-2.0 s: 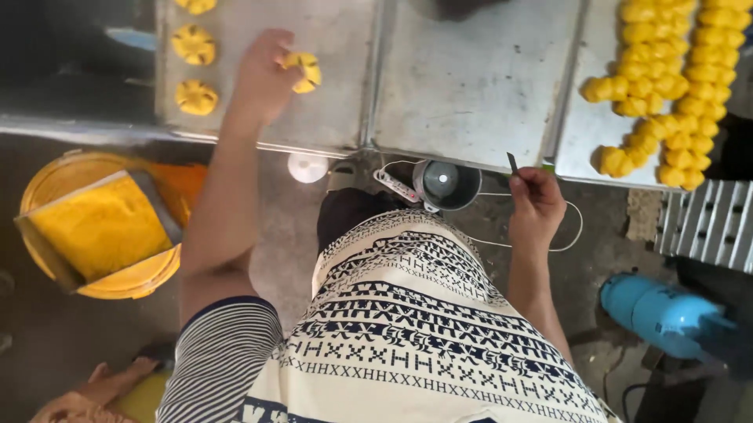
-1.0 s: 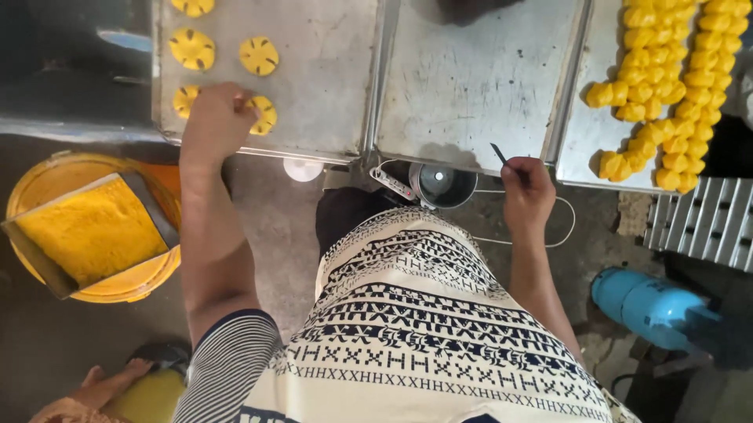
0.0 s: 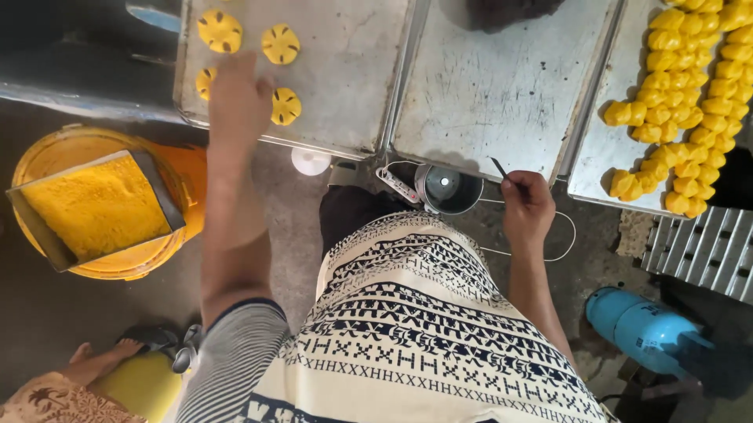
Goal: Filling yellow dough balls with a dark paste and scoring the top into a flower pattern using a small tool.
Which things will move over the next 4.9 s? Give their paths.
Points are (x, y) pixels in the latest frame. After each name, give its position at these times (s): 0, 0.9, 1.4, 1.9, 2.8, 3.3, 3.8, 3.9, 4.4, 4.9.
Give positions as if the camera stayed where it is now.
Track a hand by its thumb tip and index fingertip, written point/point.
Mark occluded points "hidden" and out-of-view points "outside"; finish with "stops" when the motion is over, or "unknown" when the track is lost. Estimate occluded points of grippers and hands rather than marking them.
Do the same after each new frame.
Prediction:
small metal scoring blade: (499, 169) (503, 175) (520, 187) (507, 157) (524, 159) stops
yellow dough bun: (616, 114) (616, 114) (608, 109) (576, 110) (475, 89) (464, 104) (561, 110) (576, 114) (563, 138) (549, 145)
small lump of dark paste: hidden hidden hidden hidden hidden hidden (522, 121) (534, 125) (522, 142) (511, 139)
left hand: (265, 80)/(255, 56) (326, 99)/(316, 57) (575, 128)/(593, 98) (529, 112)/(529, 98) (441, 94)/(446, 85) (438, 108)/(445, 97) (510, 106)/(516, 98) (523, 112)/(528, 101) (521, 130)/(533, 116) (488, 162)/(516, 115)
right hand: (508, 186)/(511, 179) (507, 191)/(513, 184) (516, 208)/(523, 204) (508, 174)/(511, 173) (556, 23)/(582, 8) outside (516, 121)/(534, 115) (524, 127)/(539, 115) (520, 144)/(541, 127) (508, 173)/(555, 133)

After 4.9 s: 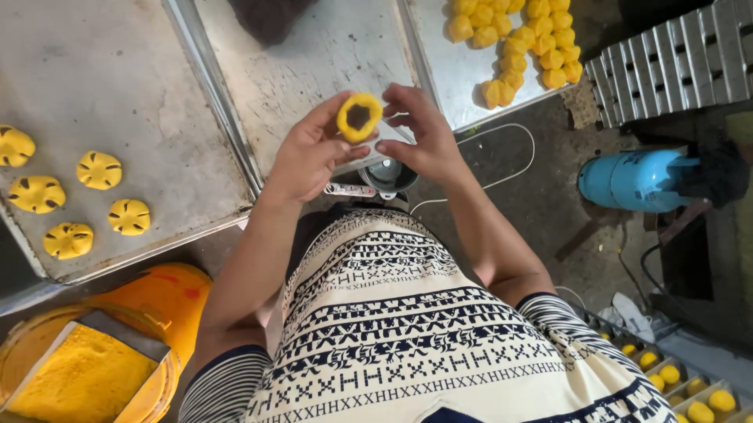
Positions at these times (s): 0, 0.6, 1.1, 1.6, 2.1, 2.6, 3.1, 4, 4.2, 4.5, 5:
small metal scoring blade: (388, 123) (388, 123) (388, 123) (388, 123) (388, 123) (388, 123) (388, 123) (396, 138) (401, 134) (391, 112) (379, 125)
yellow dough bun: (359, 118) (339, 140) (345, 128) (344, 127) (347, 135) (349, 132) (355, 138) (337, 124) (343, 119) (359, 120) (361, 122)
left hand: (352, 148)/(348, 94) (341, 148)/(345, 132) (338, 142)/(339, 119) (338, 140)/(340, 134) (341, 141)/(342, 132) (339, 131)/(344, 124) (368, 101)/(342, 63) (325, 129)/(323, 95) (340, 127)/(336, 119) (351, 131)/(336, 100) (356, 136)/(348, 103)
right hand: (374, 147)/(387, 90) (351, 143)/(351, 135) (354, 139)/(348, 131) (351, 143)/(351, 101) (349, 141)/(342, 133) (350, 138)/(341, 135) (396, 167)/(398, 132) (410, 151)/(410, 147) (407, 142)/(405, 133) (391, 133)/(391, 121) (396, 133)/(390, 122)

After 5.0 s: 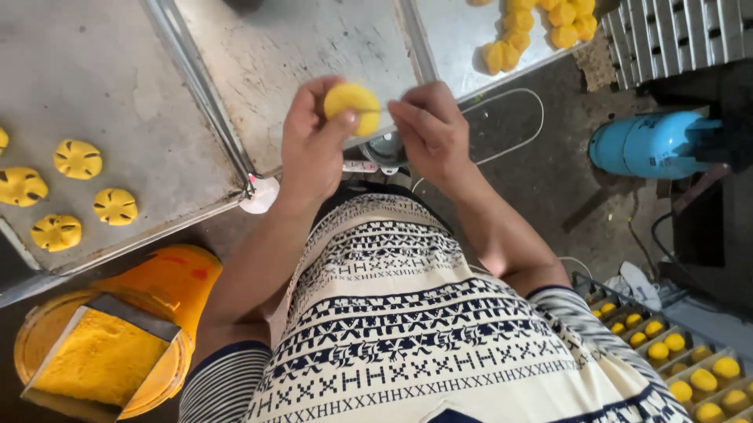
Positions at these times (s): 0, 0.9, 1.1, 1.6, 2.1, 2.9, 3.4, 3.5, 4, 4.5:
small metal scoring blade: (374, 110) (402, 111) (407, 125) (407, 127) (400, 133) (420, 129) (374, 102) (367, 105) (391, 107) (383, 113)
yellow dough bun: (352, 109) (385, 114) (382, 110) (392, 126) (404, 135) (380, 131) (97, 119) (92, 111) (59, 92) (59, 92)
left hand: (352, 119)/(342, 82) (392, 125)/(385, 100) (389, 119)/(375, 97) (405, 132)/(391, 108) (406, 147)/(399, 109) (389, 144)/(365, 93) (103, 125)/(74, 96) (89, 121)/(65, 96) (84, 146)/(60, 123) (92, 151)/(91, 144)
right hand: (395, 116)/(388, 105) (422, 113)/(419, 106) (415, 126)/(413, 120) (431, 124)/(427, 119) (426, 127)/(419, 121) (429, 120)/(430, 112) (387, 118)/(383, 111) (380, 119)/(374, 113) (401, 123)/(399, 114) (391, 127)/(391, 120)

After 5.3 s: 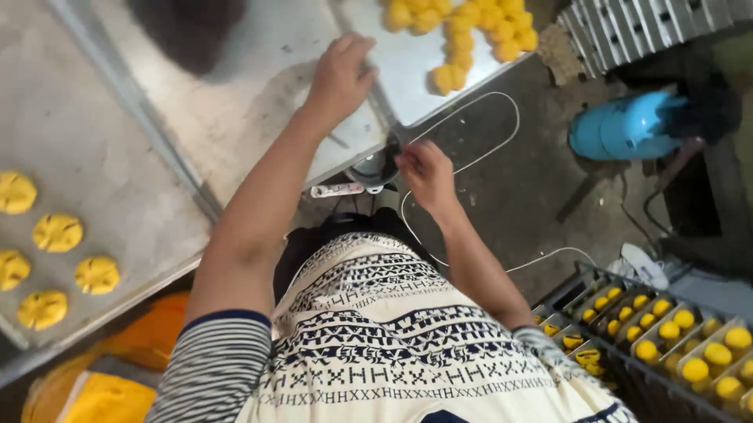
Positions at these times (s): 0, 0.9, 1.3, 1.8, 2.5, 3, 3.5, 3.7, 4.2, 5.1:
yellow dough bun: hidden (318, 137) (205, 178) (205, 174) (220, 139) (259, 123) (261, 125) (253, 119) (254, 170) (255, 151)
small lump of dark paste: hidden hidden hidden hidden (231, 86) (252, 128) (257, 128) (248, 122) (251, 173) hidden
left hand: (371, 74)/(372, 44) (298, 119)/(307, 113) (210, 190)/(197, 176) (198, 185)/(191, 168) (204, 145)/(208, 130) (231, 130)/(248, 110) (257, 142)/(244, 103) (259, 166)/(228, 103) (246, 194)/(235, 168) (257, 166)/(256, 155)
right hand: (401, 162)/(403, 152) (313, 140)/(316, 129) (192, 66)/(175, 22) (208, 44)/(204, 21) (248, 92)/(231, 70) (265, 141)/(248, 79) (258, 135)/(261, 123) (273, 153)/(250, 102) (269, 187)/(252, 159) (264, 161)/(257, 154)

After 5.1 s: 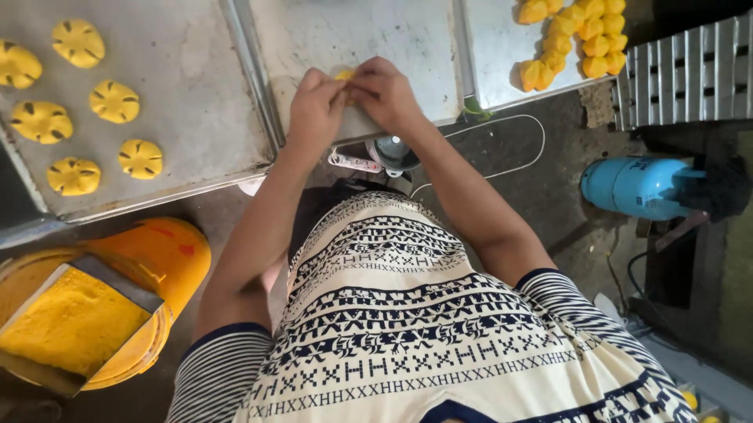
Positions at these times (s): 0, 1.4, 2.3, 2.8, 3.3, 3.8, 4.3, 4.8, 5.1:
small metal scoring blade: (408, 101) (408, 101) (408, 101) (410, 135) (413, 115) (427, 126) (424, 60) (426, 84) (446, 89)
yellow dough bun: (345, 82) (350, 80) (353, 91) (356, 92) (340, 73) (347, 73) (373, 79) (386, 84) (398, 90)
left hand: (343, 96)/(347, 85) (334, 83)/(330, 70) (346, 93)/(337, 76) (348, 100)/(356, 64) (338, 81)/(330, 62) (344, 78)/(338, 59) (369, 85)/(355, 54) (381, 93)/(370, 50) (395, 98)/(396, 78)
right hand: (352, 94)/(347, 85) (370, 84)/(362, 70) (411, 129)/(411, 117) (401, 144)/(396, 138) (422, 131)/(416, 119) (424, 135)/(419, 129) (410, 80)/(412, 71) (432, 88)/(428, 77) (442, 91)/(439, 82)

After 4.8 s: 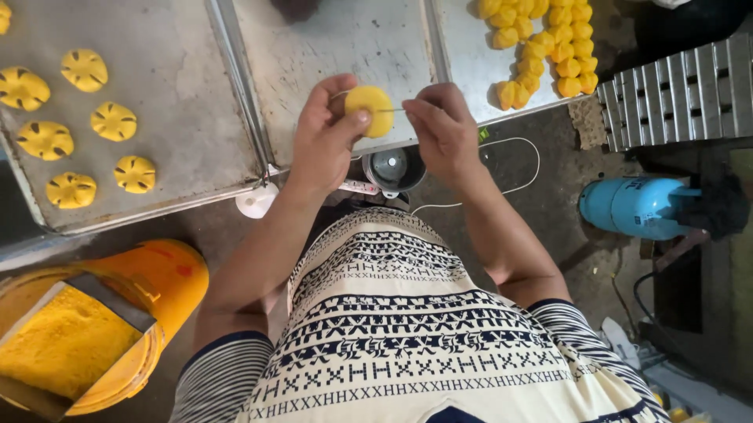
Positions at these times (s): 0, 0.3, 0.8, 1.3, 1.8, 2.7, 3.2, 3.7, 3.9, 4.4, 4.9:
small metal scoring blade: (389, 110) (408, 113) (418, 104) (402, 123) (444, 134) (424, 136) (437, 148) (449, 134) (452, 139) (399, 128) (371, 122)
yellow dough bun: (368, 112) (381, 117) (380, 120) (384, 130) (392, 121) (408, 132) (412, 126) (429, 134) (432, 125) (413, 128) (131, 49)
left hand: (363, 120)/(353, 81) (378, 124)/(379, 106) (380, 124)/(382, 103) (388, 131)/(385, 96) (392, 125)/(385, 102) (410, 135)/(401, 114) (417, 129)/(409, 108) (437, 146)/(433, 118) (436, 134)/(431, 111) (418, 131)/(415, 98) (127, 58)/(120, 36)
right hand: (410, 114)/(405, 104) (420, 116)/(415, 109) (432, 119)/(430, 109) (412, 126)/(407, 120) (449, 134)/(451, 126) (438, 138)/(437, 132) (456, 148)/(456, 143) (472, 138)/(472, 129) (458, 141)/(456, 136) (480, 112)/(481, 109) (390, 136)/(388, 126)

